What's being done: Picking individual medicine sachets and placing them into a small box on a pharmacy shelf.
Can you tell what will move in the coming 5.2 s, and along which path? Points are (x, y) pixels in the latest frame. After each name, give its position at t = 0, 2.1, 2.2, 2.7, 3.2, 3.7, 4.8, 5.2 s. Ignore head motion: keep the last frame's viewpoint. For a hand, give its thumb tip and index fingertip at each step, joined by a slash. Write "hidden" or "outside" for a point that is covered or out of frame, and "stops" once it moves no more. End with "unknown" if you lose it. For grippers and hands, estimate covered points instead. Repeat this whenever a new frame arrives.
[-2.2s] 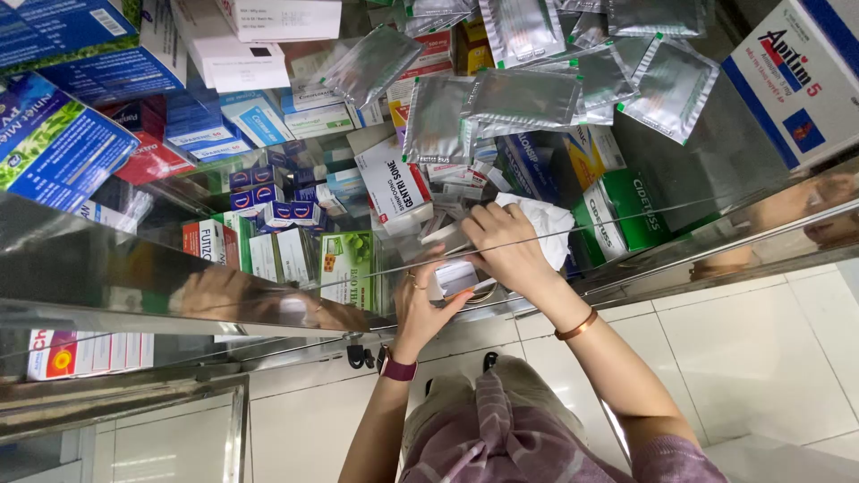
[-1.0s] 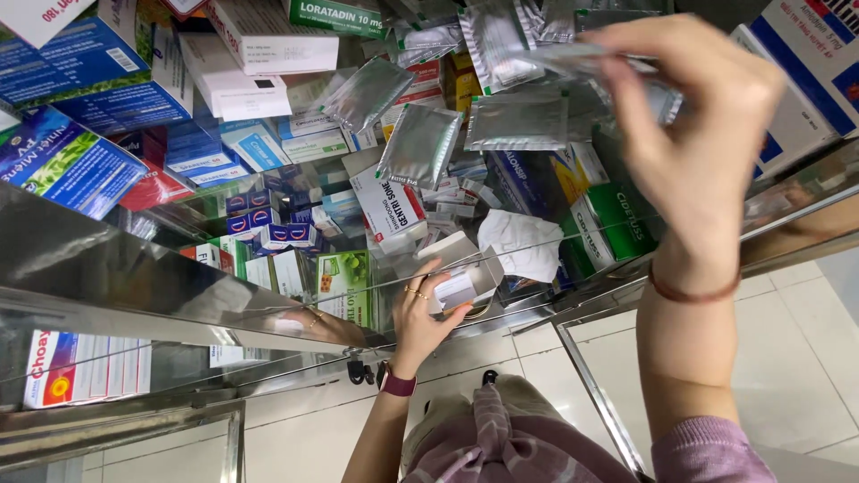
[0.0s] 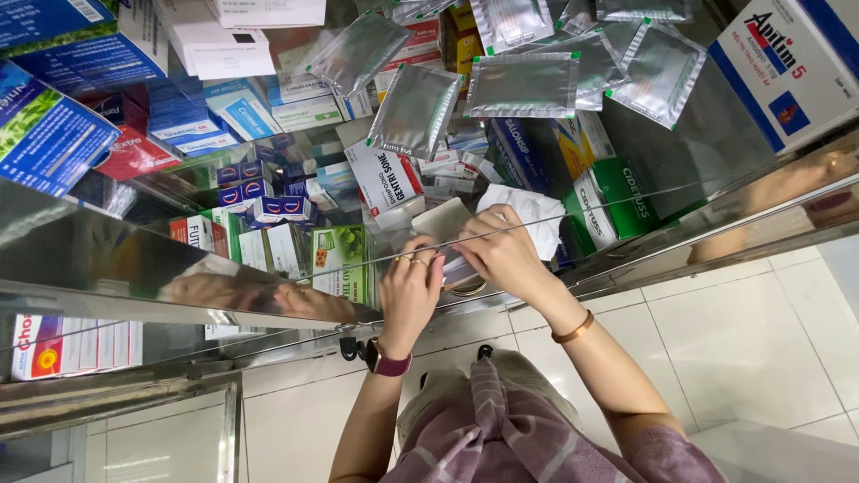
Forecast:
silver foil sachet: (415, 111) (415, 111) (415, 111) (425, 199) (461, 248) (456, 245) hidden hidden
silver foil sachet: (522, 86) (522, 86) (522, 86) (522, 86) (522, 86) (522, 86) (525, 96) (519, 358)
left hand: (439, 258)/(432, 254) (463, 278)/(445, 251) stops
right hand: (460, 253)/(461, 246) outside (505, 450)/(485, 424) (445, 253)/(421, 193) (474, 240)/(476, 212) (478, 247)/(477, 242) (564, 105)/(568, 88) (551, 345)/(553, 331)

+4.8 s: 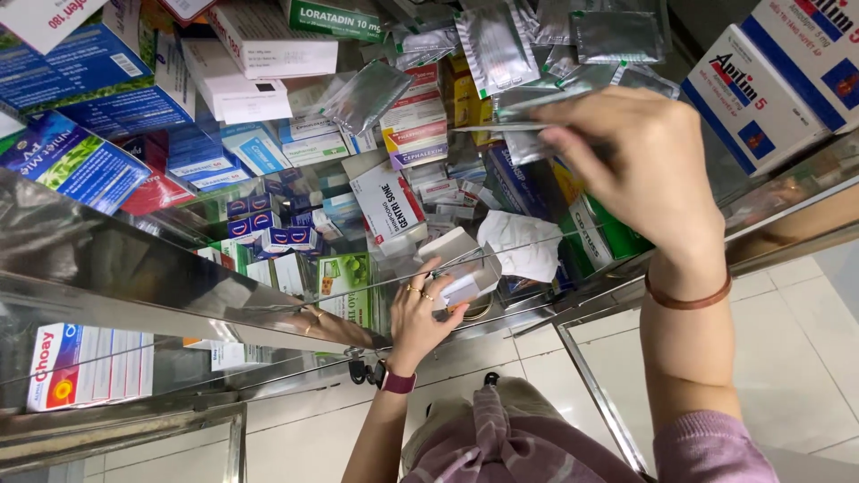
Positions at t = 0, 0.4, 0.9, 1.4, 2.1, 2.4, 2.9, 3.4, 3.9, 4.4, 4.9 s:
silver foil sachet: (513, 127) (518, 365) (441, 255) (444, 269) hidden hidden hidden hidden hidden hidden hidden
silver foil sachet: hidden (550, 144) (550, 144) (550, 144) (541, 145) (594, 394) (464, 277) (456, 274) (453, 277) hidden hidden
right hand: (548, 135)/(551, 120) (547, 353)/(549, 339) (468, 281)/(457, 273) (462, 273)/(454, 260) (491, 268)/(550, 130) (572, 363)/(597, 406) (482, 263)/(491, 253) (472, 278)/(467, 271) (481, 279)/(474, 270) (470, 281)/(477, 264) (496, 379)/(519, 351)

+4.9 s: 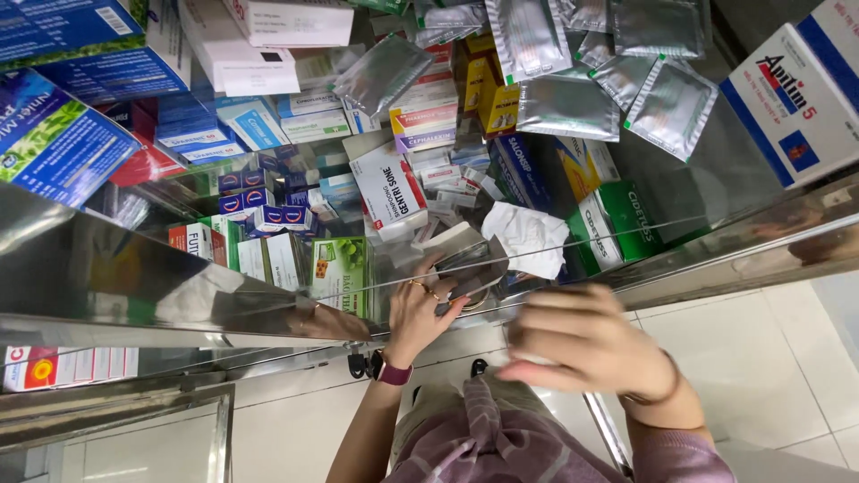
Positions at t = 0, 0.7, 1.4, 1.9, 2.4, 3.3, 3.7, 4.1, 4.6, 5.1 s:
silver foil sachet: (568, 107) (587, 325) (463, 263) (459, 265) hidden hidden hidden hidden hidden hidden
silver foil sachet: (383, 74) (383, 74) (383, 74) (383, 74) (383, 74) (474, 249) (457, 269) (459, 265) hidden hidden
silver foil sachet: (671, 109) (671, 109) (671, 109) (671, 109) (671, 109) (671, 109) (671, 109) (671, 109) (671, 109) (648, 104)
left hand: (464, 301)/(452, 283) (464, 297)/(452, 280) (469, 298)/(434, 255) (469, 297)/(434, 251) (467, 295)/(433, 249) (458, 294)/(429, 253) (463, 292)/(431, 245) (465, 292)/(430, 245) (460, 293)/(444, 264) (456, 296)/(451, 277)
right hand: (500, 381)/(526, 352) (552, 329)/(561, 289) (472, 280)/(491, 269) (475, 275)/(472, 267) (490, 318)/(475, 280) (479, 333)/(423, 282) (474, 281)/(468, 268) (482, 268)/(481, 263) (468, 277)/(479, 262) (591, 185)/(668, 110)

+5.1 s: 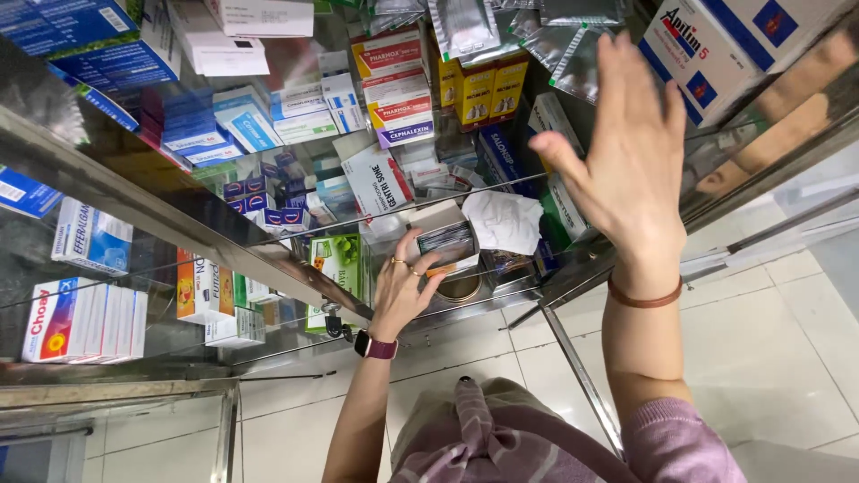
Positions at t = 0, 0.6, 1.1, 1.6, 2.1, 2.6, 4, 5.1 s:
silver foil sachet: (591, 67) (449, 247) (438, 244) hidden hidden hidden hidden hidden
silver foil sachet: (554, 46) (554, 46) (554, 46) (554, 46) (554, 46) (559, 251) (435, 250) hidden
silver foil sachet: (464, 24) (464, 24) (464, 24) (464, 24) (464, 24) (464, 24) (464, 24) (442, 215)
left hand: (443, 276)/(437, 257) (443, 274)/(414, 246) stops
right hand: (537, 134)/(595, 59) (468, 244)/(470, 236) (455, 245)/(454, 242) (442, 260)/(453, 249) (535, 149)/(549, 140) (585, 254)/(604, 258) (450, 263)/(457, 257) (477, 243)/(468, 227)

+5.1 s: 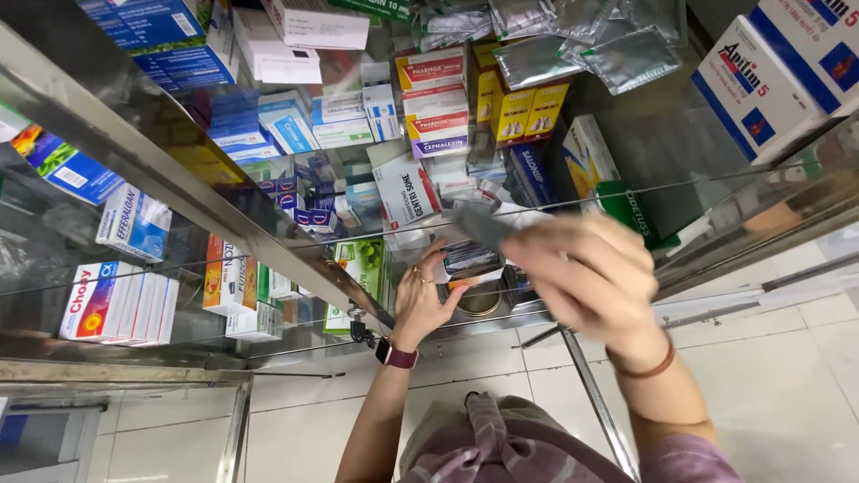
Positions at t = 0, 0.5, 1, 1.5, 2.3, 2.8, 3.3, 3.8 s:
small red and orange tea box: (471, 259) (468, 262) (462, 263) (473, 258) (477, 271) (474, 267) (475, 262) (421, 190)
silver foil sachet: (483, 228) (468, 258) (462, 261) hidden hidden hidden hidden hidden
left hand: (465, 286)/(439, 252) (467, 286)/(441, 254) (472, 288)/(437, 248) (447, 282)/(418, 241) (450, 275)/(457, 267) (463, 287)/(455, 266) (468, 289)/(463, 280) (454, 276)/(424, 249)
right hand: (519, 258)/(512, 242) (485, 253)/(488, 249) (473, 289)/(465, 246) (506, 259)/(508, 236) (506, 262)/(486, 259) (495, 276)/(486, 260) (492, 289)/(485, 261) (436, 205)/(425, 170)

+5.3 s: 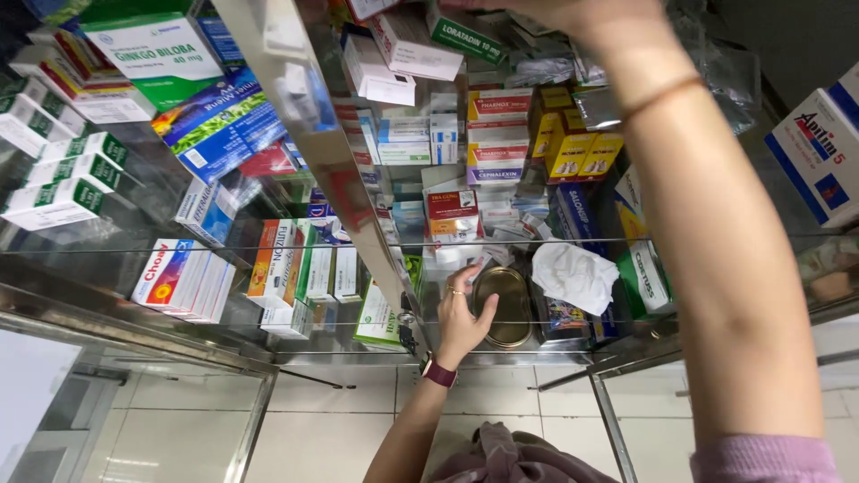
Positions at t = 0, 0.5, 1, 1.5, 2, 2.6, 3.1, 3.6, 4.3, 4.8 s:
small red and orange tea box: hidden (534, 394) (495, 277) (501, 277) (502, 282) (500, 286) (506, 280) (503, 285) (502, 291) (507, 292)
silver foil sachet: (723, 126) (723, 126) (723, 126) (723, 126) (723, 126) (723, 126) (719, 116) (599, 204) (504, 274) (502, 272)
left hand: (497, 293)/(476, 267) (486, 290)/(481, 271) (493, 298)/(460, 260) (495, 301)/(492, 272) (473, 284)/(471, 272) (510, 303)/(488, 262) (513, 302)/(487, 261) (511, 305)/(486, 264) (511, 309)/(481, 267) (509, 311)/(498, 280)

